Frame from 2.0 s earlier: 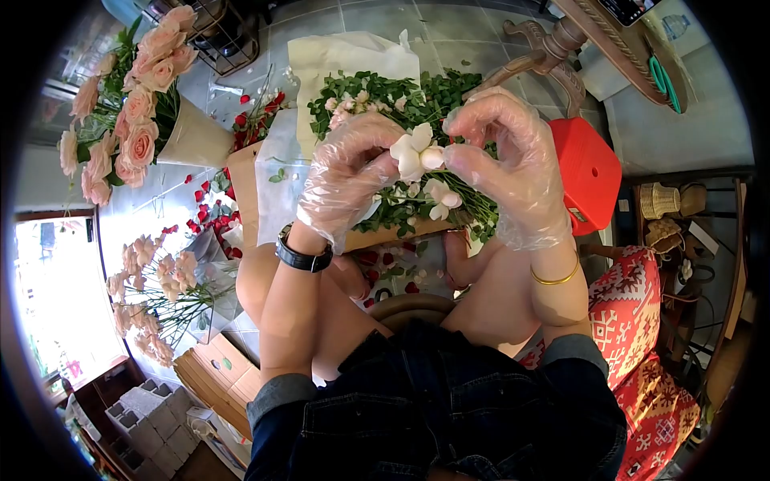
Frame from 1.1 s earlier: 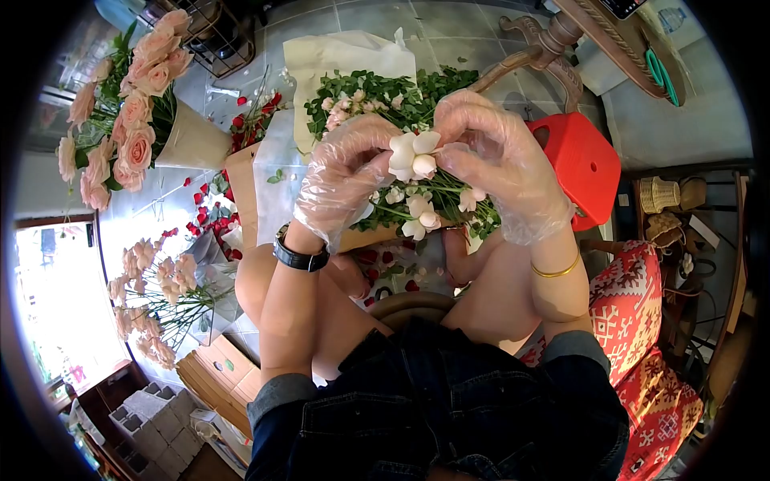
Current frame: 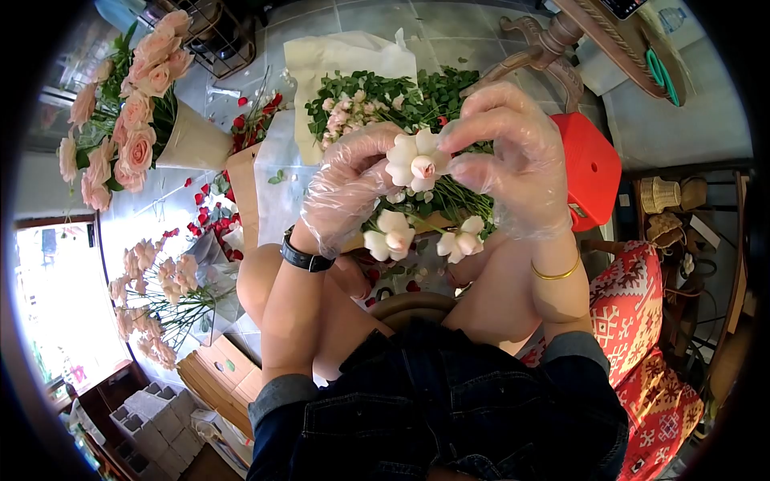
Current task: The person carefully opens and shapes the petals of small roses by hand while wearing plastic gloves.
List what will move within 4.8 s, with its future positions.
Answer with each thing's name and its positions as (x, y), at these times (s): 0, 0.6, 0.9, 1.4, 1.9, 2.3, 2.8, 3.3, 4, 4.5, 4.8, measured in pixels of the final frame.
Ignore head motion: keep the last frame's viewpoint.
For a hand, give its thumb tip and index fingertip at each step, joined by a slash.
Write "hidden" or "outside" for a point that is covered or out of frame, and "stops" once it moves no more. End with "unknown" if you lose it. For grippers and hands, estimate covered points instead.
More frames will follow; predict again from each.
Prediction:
pale spray rose stem with three blooms: (416, 165) (420, 171) (419, 172) (424, 186) (423, 213) (422, 210) (422, 205) (422, 204) (396, 169) (401, 183) (406, 193)
left hand: (403, 167)/(407, 152) (412, 170)/(417, 166) (411, 172)/(414, 166) (409, 187)/(414, 178) (418, 210)/(420, 202) (412, 206)/(418, 198) (410, 203)/(418, 192) (412, 198)/(417, 188) (391, 170)/(395, 145) (414, 189)/(405, 181) (411, 197)/(413, 191)
right hand: (450, 179)/(453, 146) (444, 162)/(443, 138) (447, 166)/(447, 143) (460, 199)/(456, 152) (442, 220)/(442, 188) (442, 208)/(441, 181) (437, 193)/(438, 170) (442, 207)/(448, 189) (445, 179)/(458, 141) (422, 207)/(427, 176) (426, 211)/(429, 182)

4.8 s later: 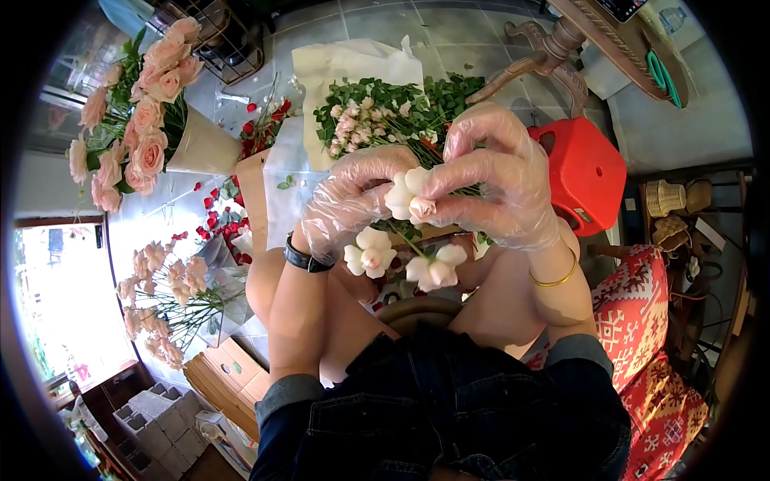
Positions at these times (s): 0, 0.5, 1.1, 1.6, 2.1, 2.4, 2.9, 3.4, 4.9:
pale spray rose stem with three blooms: (410, 198) (412, 189) (419, 178) (421, 174) (422, 176) (422, 184) (420, 186) (401, 173) (112, 361)
left hand: (416, 202)/(417, 196) (414, 189)/(419, 180) (417, 187)/(414, 170) (407, 173)/(416, 164) (410, 174)/(417, 166) (420, 187)/(419, 176) (413, 181)/(420, 177) (399, 187)/(403, 139) (226, 392)/(224, 385)
right hand: (429, 215)/(432, 188) (438, 182)/(439, 163) (445, 168)/(452, 144) (449, 167)/(448, 148) (447, 174)/(447, 155) (446, 184)/(447, 170) (446, 169)/(439, 167) (447, 127)/(435, 124) (71, 344)/(86, 339)

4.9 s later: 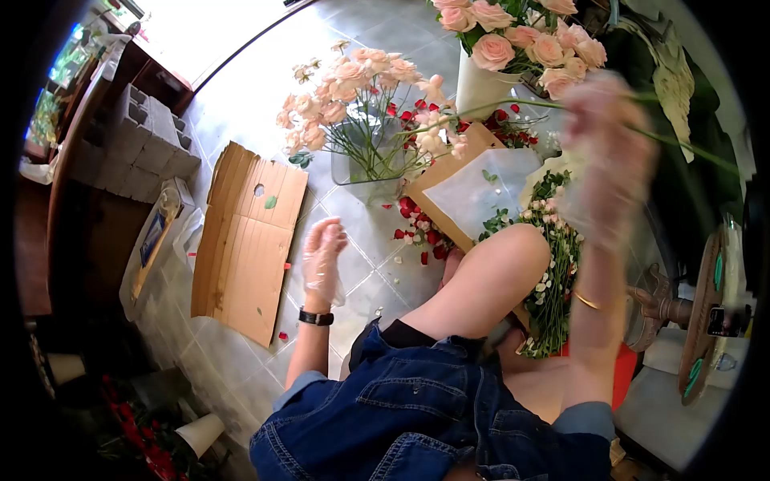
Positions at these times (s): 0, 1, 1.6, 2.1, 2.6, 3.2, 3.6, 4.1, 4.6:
pink rose stem with two blooms: hidden hidden hidden hidden hidden hidden hidden (611, 253) (653, 242)

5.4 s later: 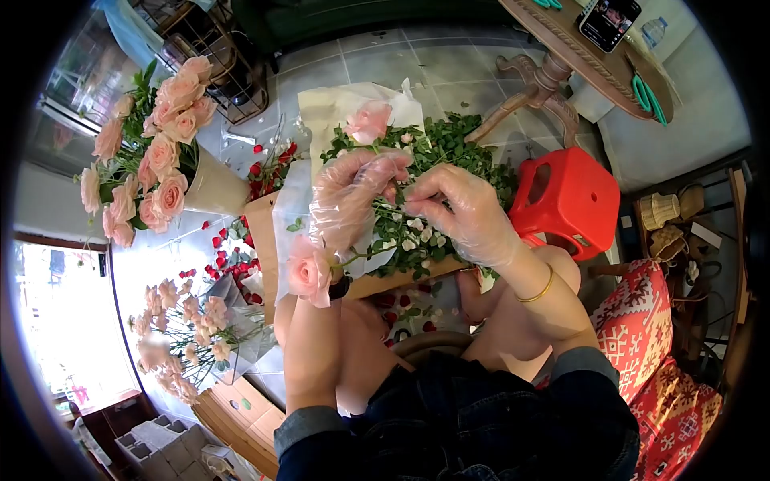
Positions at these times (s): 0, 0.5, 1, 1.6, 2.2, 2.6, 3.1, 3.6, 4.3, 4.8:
pink rose stem with two blooms: (375, 204) (390, 217) (431, 169) (434, 166) (441, 169) (432, 164) (417, 170) (449, 209) (448, 207) (458, 238)
left hand: (389, 162)/(399, 162) (378, 158)/(384, 161) (434, 194)/(424, 186) (431, 184)/(429, 190) (438, 184)/(441, 194) (428, 186)/(432, 188) (418, 188)/(430, 186) (426, 218)/(443, 203) (433, 209)/(433, 205) (441, 234)/(439, 224)
right hand: (415, 206)/(421, 194) (415, 207)/(416, 188) (429, 186)/(445, 162) (445, 184)/(456, 166) (461, 174)/(471, 156) (447, 198)/(455, 186) (482, 167)/(479, 156) (489, 164)/(475, 157) (464, 190)/(461, 183) (473, 197)/(463, 186)

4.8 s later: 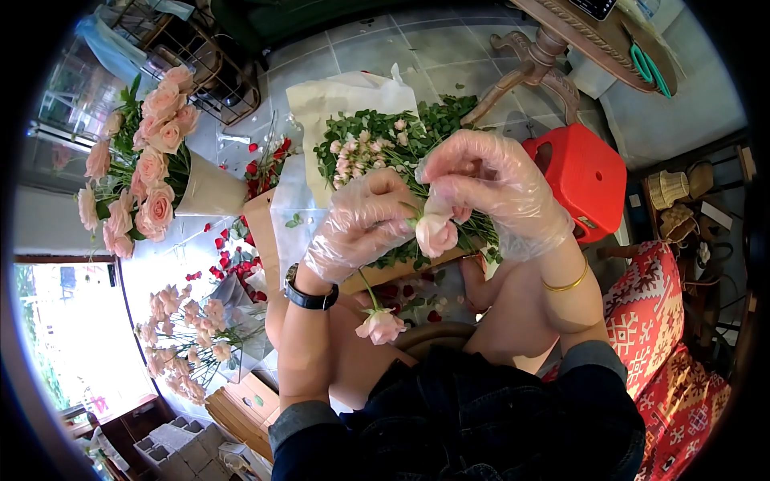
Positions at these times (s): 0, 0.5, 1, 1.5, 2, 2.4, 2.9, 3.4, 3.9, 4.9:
pink rose stem with two blooms: (431, 233) (431, 236) (366, 171) (387, 153) (403, 165) (389, 180) (432, 215) (409, 222) (442, 250) (410, 162)
left hand: (414, 229)/(413, 218) (413, 234)/(412, 220) (372, 196)/(380, 173) (377, 170)/(399, 197) (386, 180)/(409, 211) (370, 205)/(391, 233) (408, 217)/(431, 220) (396, 223)/(408, 212) (430, 256)/(447, 246) (400, 175)/(408, 179)
right hand: (442, 187)/(432, 176) (436, 212)/(428, 200) (431, 178)/(442, 176) (430, 174)/(423, 154) (421, 187)/(422, 172) (445, 156)/(452, 136) (441, 187)/(434, 158) (436, 181)/(433, 167) (437, 227)/(434, 213) (418, 182)/(426, 160)

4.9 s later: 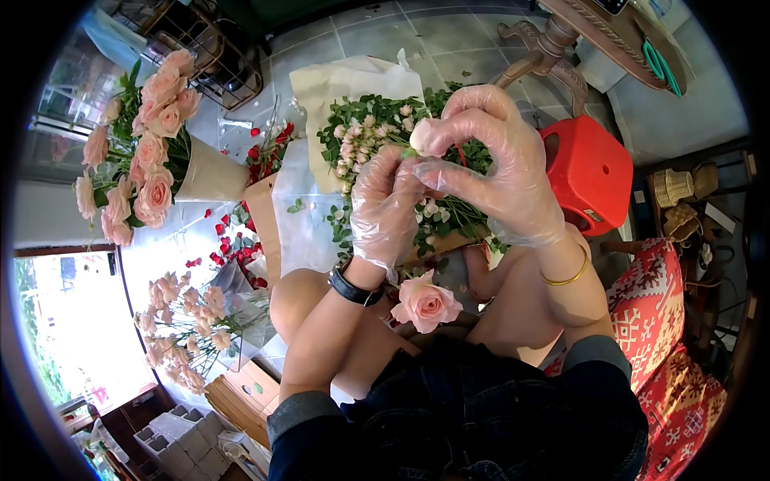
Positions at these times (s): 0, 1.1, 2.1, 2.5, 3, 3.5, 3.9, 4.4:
pink rose stem with two blooms: (423, 144) (425, 192) (438, 202) (439, 214) (431, 218) (414, 172) (424, 175) (435, 196)
left hand: (412, 158)/(419, 162) (406, 196)/(425, 189) (424, 203)/(425, 191) (425, 207)/(420, 194) (415, 215)/(417, 203) (405, 186)/(402, 159) (399, 184)/(403, 162) (406, 194)/(415, 177)
right hand: (433, 165)/(442, 142) (464, 174)/(455, 132) (454, 179)/(454, 140) (446, 205)/(445, 188) (444, 170)/(433, 182) (439, 198)/(444, 154) (449, 168)/(455, 144) (452, 179)/(440, 165)

